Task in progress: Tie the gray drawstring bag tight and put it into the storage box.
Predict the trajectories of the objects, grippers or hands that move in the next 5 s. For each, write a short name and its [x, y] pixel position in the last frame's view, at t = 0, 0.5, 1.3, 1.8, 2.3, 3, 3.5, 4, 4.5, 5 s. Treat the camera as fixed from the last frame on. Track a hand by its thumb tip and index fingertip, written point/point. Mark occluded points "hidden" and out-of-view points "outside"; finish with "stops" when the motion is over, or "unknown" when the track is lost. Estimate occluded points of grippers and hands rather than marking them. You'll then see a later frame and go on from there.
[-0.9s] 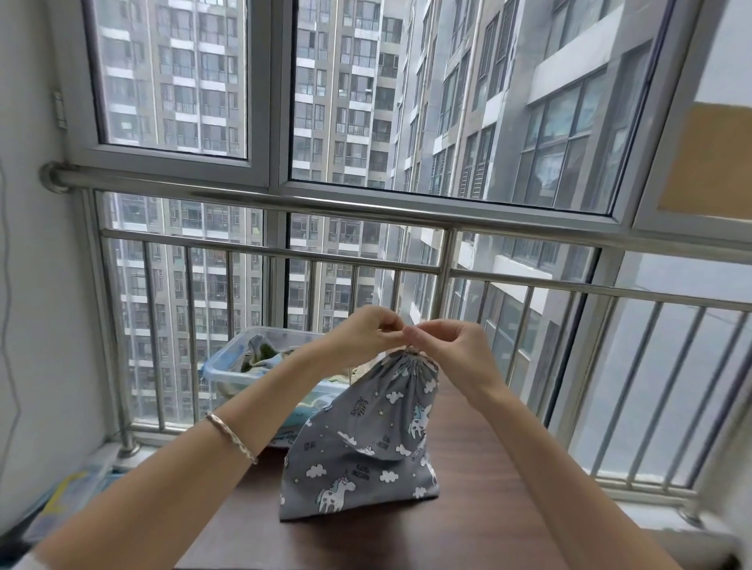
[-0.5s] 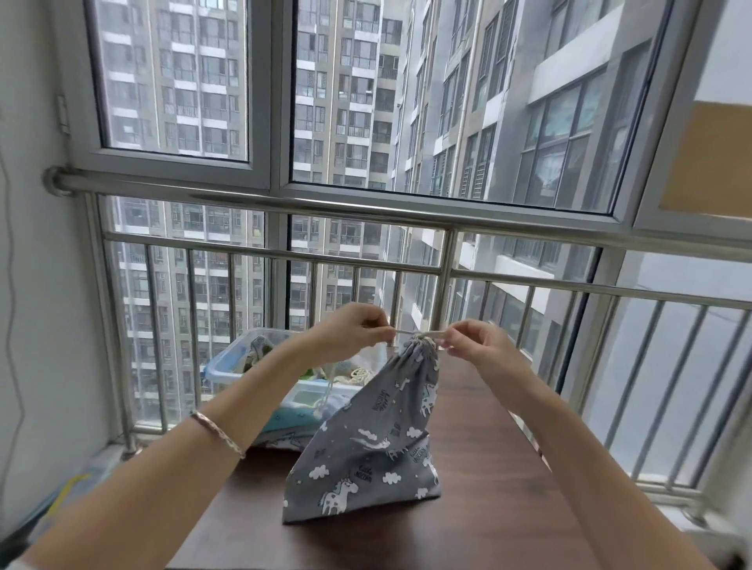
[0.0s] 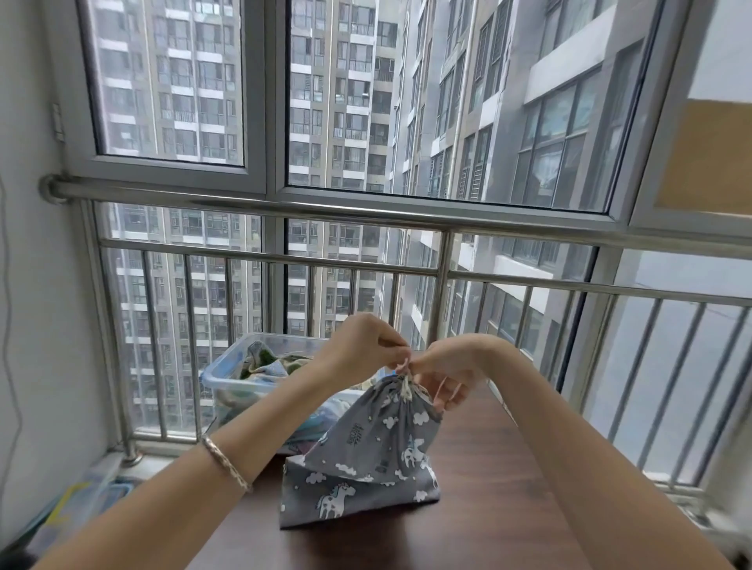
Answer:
gray unicorn-print drawstring bag: [369, 456] [368, 456] [369, 456] [367, 454] [365, 453] [416, 397] [371, 318] [318, 321] [305, 362] [310, 379]
clear plastic storage box with blue latches: [273, 388] [273, 388] [273, 388] [273, 388] [273, 388] [273, 388] [273, 388] [273, 388] [273, 388] [299, 399]
left hand: [409, 353]/[408, 349] [408, 346]/[415, 326] [404, 357]/[401, 358] [400, 346]/[400, 358] [377, 359]/[378, 366] [384, 372]/[396, 366] [360, 357]/[365, 372] [294, 328]/[280, 311] [268, 378]/[297, 345] [272, 389]/[292, 367]
right hand: [394, 374]/[414, 398] [400, 361]/[397, 366] [411, 361]/[411, 363] [397, 342]/[406, 347] [433, 347]/[429, 362] [431, 305]/[429, 277] [379, 243]/[369, 198] [393, 288]/[379, 265] [330, 375]/[324, 370] unknown

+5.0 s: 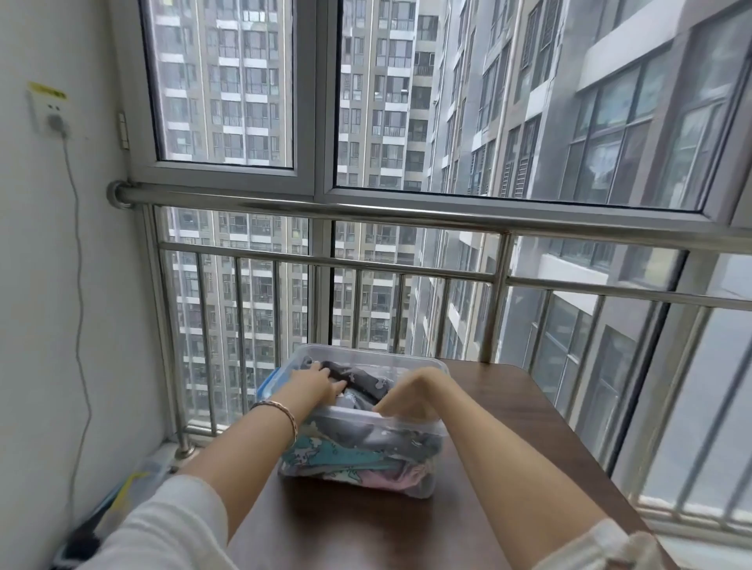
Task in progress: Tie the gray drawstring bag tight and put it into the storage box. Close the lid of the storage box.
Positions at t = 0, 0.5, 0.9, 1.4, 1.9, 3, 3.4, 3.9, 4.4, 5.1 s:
gray unicorn-print drawstring bag: [362, 394] [390, 406] [388, 412] [394, 421] stops
clear plastic storage box with blue latches: [361, 428] [390, 444] stops
clear plastic lid with blue handle: hidden hidden hidden hidden [374, 366] [395, 293] [401, 312] [399, 387] [399, 396] [403, 395]
left hand: [323, 403]/[343, 379] [347, 423]/[374, 398] [349, 424]/[378, 403] [317, 352]/[317, 363] [316, 391]/[318, 392] [327, 323]/[326, 313] [328, 284]/[344, 299] [328, 375]/[316, 351] [326, 387]/[324, 355] [313, 373]/[335, 335]

